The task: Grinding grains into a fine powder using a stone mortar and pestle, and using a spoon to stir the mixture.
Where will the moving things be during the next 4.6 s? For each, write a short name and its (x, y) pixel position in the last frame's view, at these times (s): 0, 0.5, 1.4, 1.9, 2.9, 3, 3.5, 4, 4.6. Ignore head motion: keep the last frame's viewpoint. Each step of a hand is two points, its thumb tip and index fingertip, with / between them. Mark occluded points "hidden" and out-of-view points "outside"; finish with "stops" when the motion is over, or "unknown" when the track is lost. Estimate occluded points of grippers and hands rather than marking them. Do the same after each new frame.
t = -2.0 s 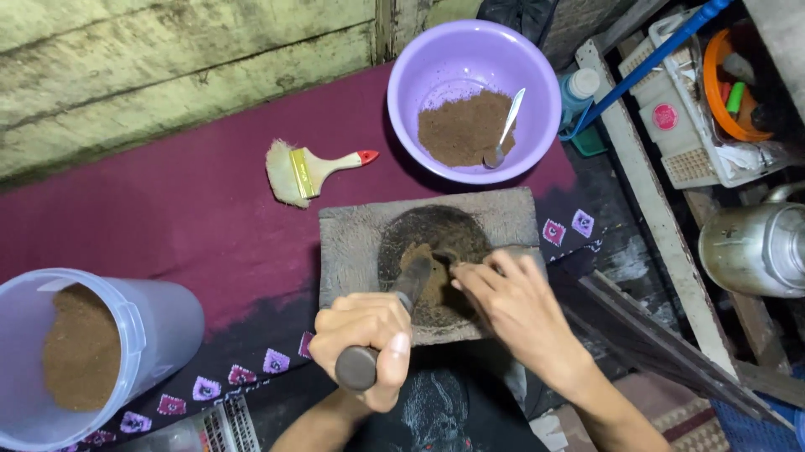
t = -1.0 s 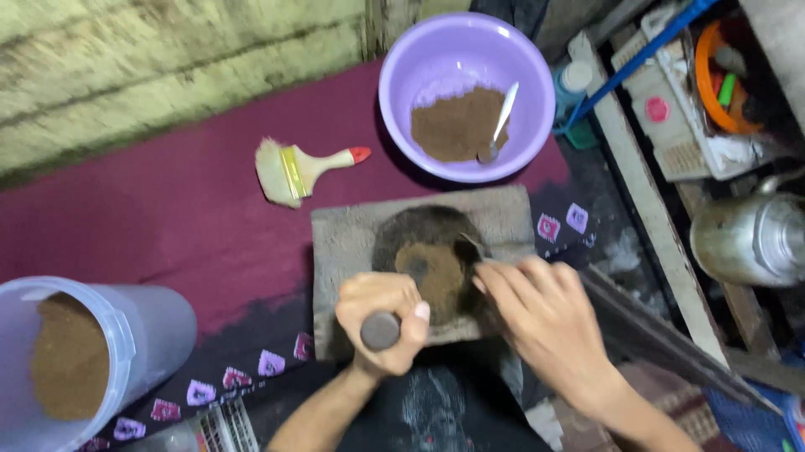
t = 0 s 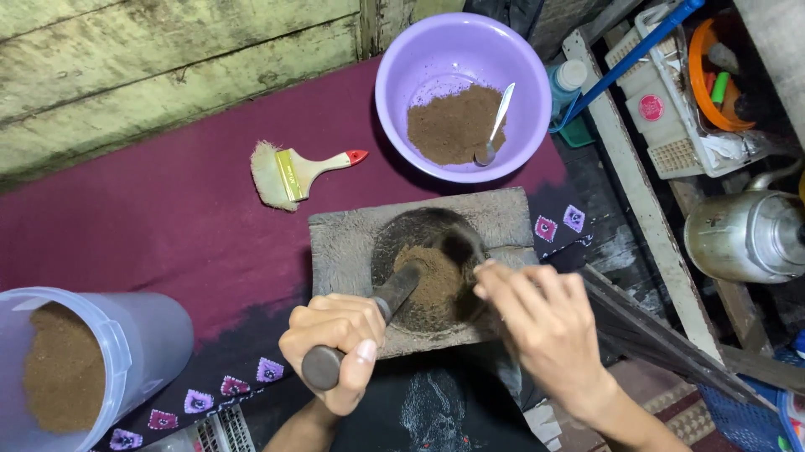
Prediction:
long dark pestle: (376, 310) (343, 306) (330, 303) (344, 310) (412, 295) (412, 301) (401, 299) (402, 309) (402, 325)
small dark stirring spoon: (475, 254) (440, 256) (421, 249) (430, 259) hidden hidden (453, 294) (460, 269) (454, 277)
left hand: (376, 340)/(360, 368) (305, 335)/(298, 356) (298, 341)/(283, 362) (322, 345)/(302, 368) (423, 297)/(407, 335) (414, 313)/(401, 353) (396, 313)/(386, 350) (402, 329)/(391, 365) (407, 360)/(380, 394)
right hand: (483, 296)/(475, 271) (483, 265)/(455, 251) (451, 256)/(425, 243) (454, 270)/(439, 248) (494, 281)/(502, 286) (469, 285)/(478, 300) (465, 316)/(455, 298) (472, 282)/(473, 273) (462, 289)/(456, 273)

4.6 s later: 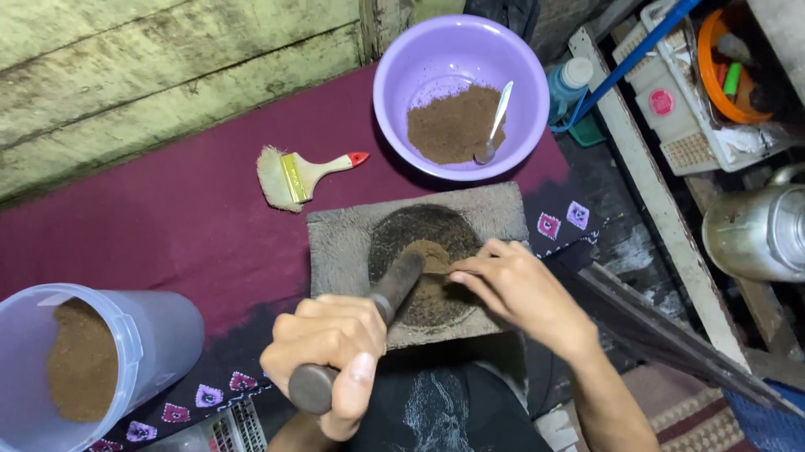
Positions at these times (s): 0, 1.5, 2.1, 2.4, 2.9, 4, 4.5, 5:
long dark pestle: (376, 309) (400, 311) (411, 301) (404, 313) (391, 305) (393, 320) (396, 321) (399, 303)
small dark stirring spoon: (447, 271) (455, 278) (475, 260) (452, 273) (445, 287) (452, 284) (445, 279) (453, 281)
left hand: (378, 341)/(355, 374) (398, 337)/(386, 368) (419, 312)/(380, 345) (415, 340)/(387, 375) (397, 331)/(368, 363) (386, 336)/(369, 374) (382, 340)/(373, 376) (391, 315)/(374, 356)
right hand: (454, 282)/(450, 268) (476, 311)/(456, 283) (494, 264)/(480, 253) (461, 289)/(452, 274) (460, 307)/(456, 306) (459, 288)/(456, 279) (449, 290)/(448, 280) (473, 301)/(460, 295)

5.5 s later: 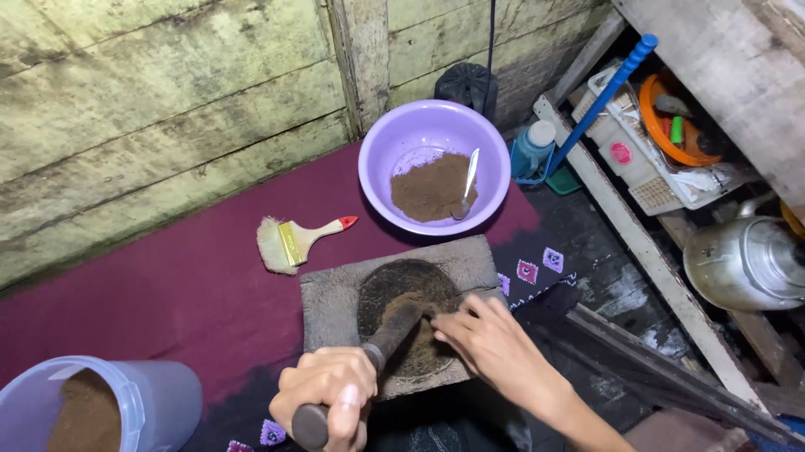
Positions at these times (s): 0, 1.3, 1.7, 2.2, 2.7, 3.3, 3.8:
long dark pestle: (372, 354) (347, 338) (349, 335) (352, 336) (343, 335) stops
small dark stirring spoon: (433, 316) (440, 308) (442, 306) (441, 301) stops
left hand: (363, 376)/(353, 408) (317, 328)/(313, 360) (312, 322)/(304, 357) (309, 319)/(308, 358) (318, 323)/(315, 350) stops
right hand: (439, 339)/(433, 320) (436, 306)/(440, 303) (435, 310)/(440, 302) (432, 310)/(436, 288) (434, 304)/(436, 268) (435, 301)/(436, 286) (439, 296)/(437, 287)

